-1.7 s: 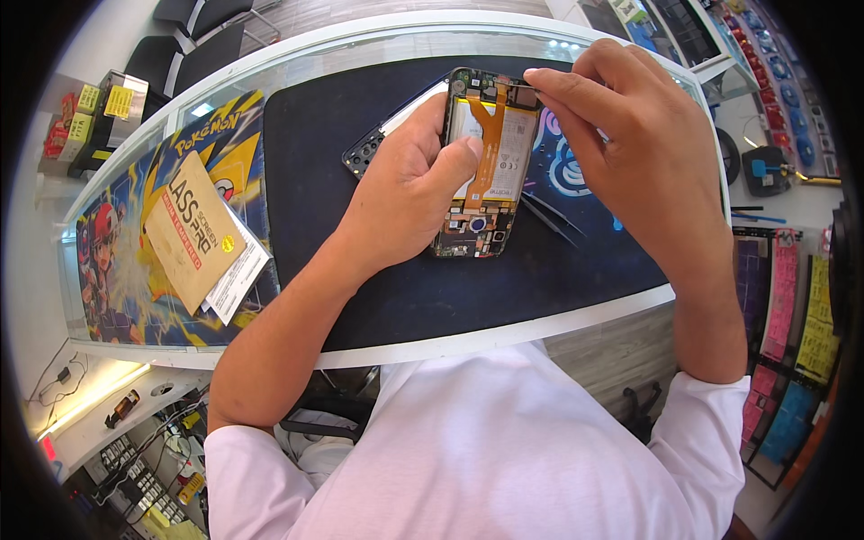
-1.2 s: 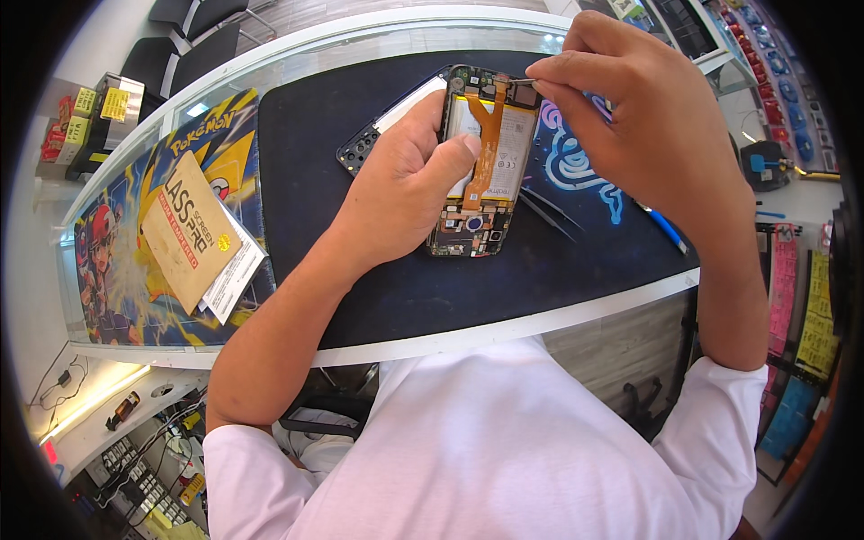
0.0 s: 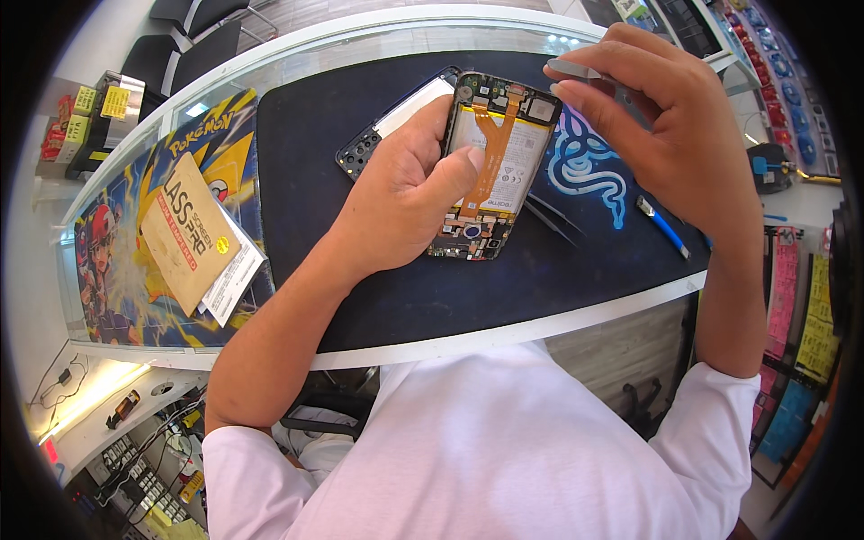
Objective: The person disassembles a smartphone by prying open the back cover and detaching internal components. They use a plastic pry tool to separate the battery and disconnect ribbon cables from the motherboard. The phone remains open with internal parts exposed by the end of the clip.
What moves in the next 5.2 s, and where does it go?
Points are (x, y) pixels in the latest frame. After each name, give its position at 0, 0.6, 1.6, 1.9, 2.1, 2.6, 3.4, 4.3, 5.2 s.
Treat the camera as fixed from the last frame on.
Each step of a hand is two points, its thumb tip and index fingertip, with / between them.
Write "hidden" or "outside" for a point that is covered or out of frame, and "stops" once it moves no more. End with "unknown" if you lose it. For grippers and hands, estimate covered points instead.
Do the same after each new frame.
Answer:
opened smartphone with exposed battery: (493, 165) (503, 168) (505, 178) (505, 178) (505, 177) (502, 177) (497, 174) (487, 173) (476, 198)
thin metal pry tool: (624, 92) (614, 105) (578, 118) (572, 100) (573, 96) (575, 95) (606, 132) (572, 136) (539, 94)
left hand: (477, 150)/(498, 124) (482, 166)/(500, 134) (489, 169)/(502, 135) (488, 172)/(504, 141) (491, 172)/(504, 139) (489, 169)/(506, 135) (482, 156)/(499, 128) (477, 148)/(489, 133) (478, 158)/(492, 124)
right hand: (572, 100)/(560, 69) (564, 135)/(556, 90) (537, 134)/(550, 99) (540, 137)/(545, 101) (541, 139)/(546, 108) (540, 137)/(548, 105) (569, 121)/(548, 97) (537, 115)/(523, 98) (523, 114)/(517, 106)

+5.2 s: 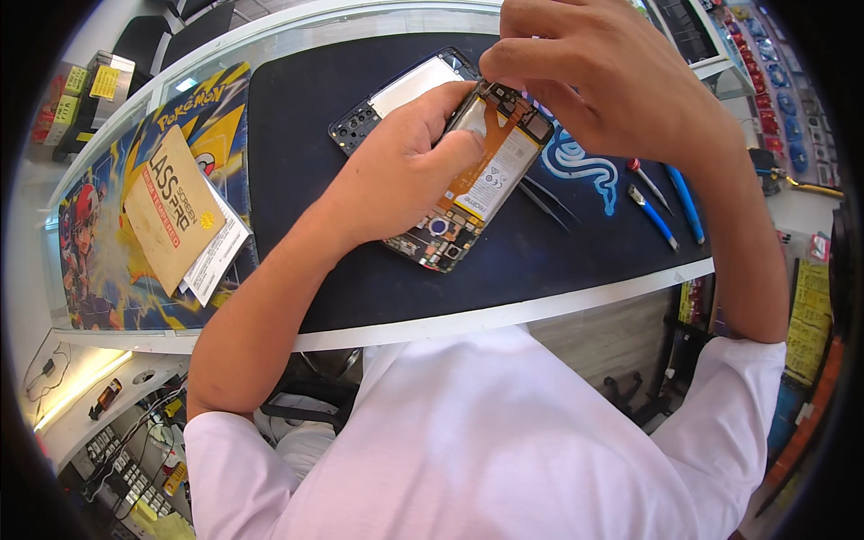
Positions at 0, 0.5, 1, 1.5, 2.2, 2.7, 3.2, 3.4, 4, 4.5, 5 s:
opened smartphone with exposed battery: (470, 175) (457, 201) (455, 221) (458, 205) (459, 210) (461, 206) (473, 188) stops
thin metal pry tool: (540, 74) (556, 96) (562, 120) (578, 123) (584, 160) (582, 161) (578, 190) (585, 185) stops
left hand: (475, 134)/(489, 104) (486, 169)/(497, 139) (487, 202)/(508, 170) (472, 177)/(500, 145) (474, 183)/(496, 149) (480, 178)/(503, 141) (501, 164)/(506, 122) (493, 160)/(497, 121) stops
right hand: (523, 93)/(517, 84) (533, 130)/(537, 119) (540, 169)/(542, 157) (548, 174)/(516, 129) (525, 206)/(526, 158) (525, 185)/(526, 147) (527, 160)/(538, 144) (528, 153)/(541, 135) (534, 147)/(540, 130) (531, 146)/(536, 127) (535, 140)/(538, 122)

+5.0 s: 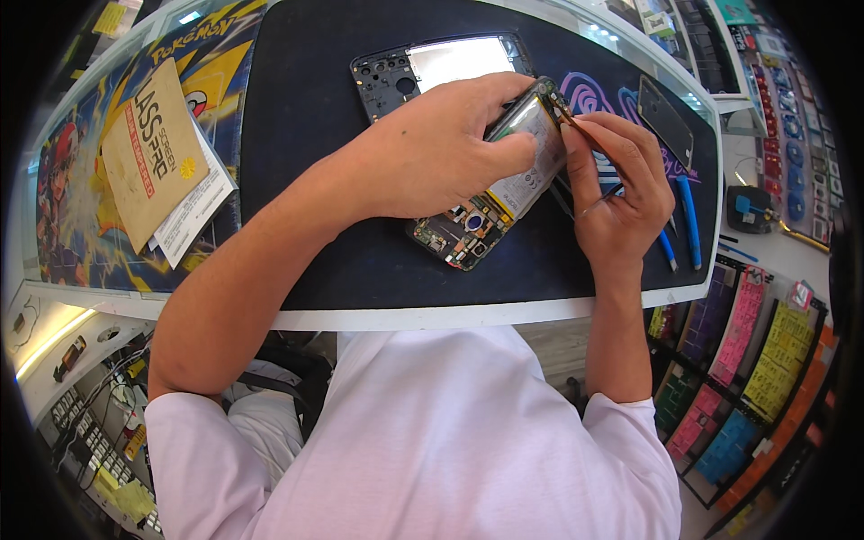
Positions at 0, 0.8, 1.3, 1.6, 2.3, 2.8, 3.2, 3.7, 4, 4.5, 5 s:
opened smartphone with exposed battery: (493, 174) (495, 175) (513, 153) (521, 150) (524, 158) (523, 159) (518, 158) (514, 160) (510, 162) (511, 155) (522, 144)
thin metal pry tool: (616, 189) (621, 189) (663, 183) (696, 191) (672, 169) (655, 178) (655, 180) (647, 172) (631, 166) (642, 148) (640, 200)
left hand: (529, 147)/(535, 107) (528, 143)/(535, 104) (526, 132)/(540, 82) (538, 127)/(547, 71) (525, 146)/(553, 90) (531, 144)/(541, 84) (519, 141)/(541, 86) (536, 131)/(532, 81) (533, 137)/(532, 83) (535, 129)/(534, 76) (537, 122)/(552, 69)
right hand: (572, 136)/(580, 118) (575, 137)/(578, 120) (646, 149)/(643, 128) (686, 174)/(676, 118) (712, 157)/(708, 117) (686, 152)/(674, 100) (678, 153)/(665, 101) (663, 161)/(654, 84) (665, 147)/(654, 89) (658, 139)/(647, 85) (625, 177)/(601, 141)

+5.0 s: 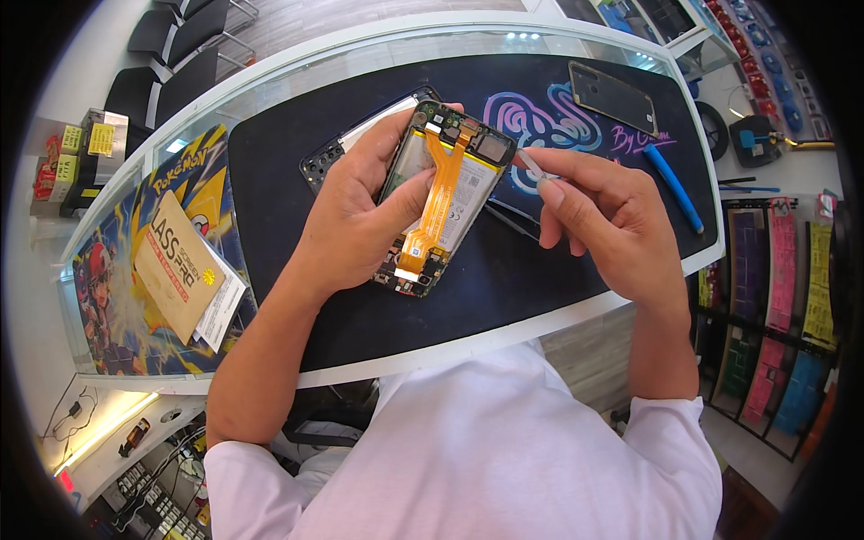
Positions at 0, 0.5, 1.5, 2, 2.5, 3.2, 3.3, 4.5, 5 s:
opened smartphone with exposed battery: (440, 196) (442, 199) (440, 211) (443, 214) (436, 216) (437, 228) (436, 229) (451, 221) (452, 219)
thin metal pry tool: (574, 200) (577, 202) (582, 222) (585, 229) (583, 224) (586, 228) (586, 228) (575, 242) (571, 243)
left hand: (440, 175)/(450, 114) (448, 181)/(453, 119) (443, 182)/(450, 124) (450, 195)/(460, 134) (445, 185)/(453, 134) (443, 195)/(462, 143) (445, 195)/(463, 143) (462, 204)/(476, 145) (464, 201)/(466, 146)
right hand: (547, 186)/(520, 158) (544, 184)/(519, 156) (541, 178)/(513, 176) (535, 188)/(512, 181) (538, 189)/(515, 192) (537, 195)/(517, 209) (538, 195)/(518, 210) (510, 188)/(537, 237) (510, 191)/(534, 236)

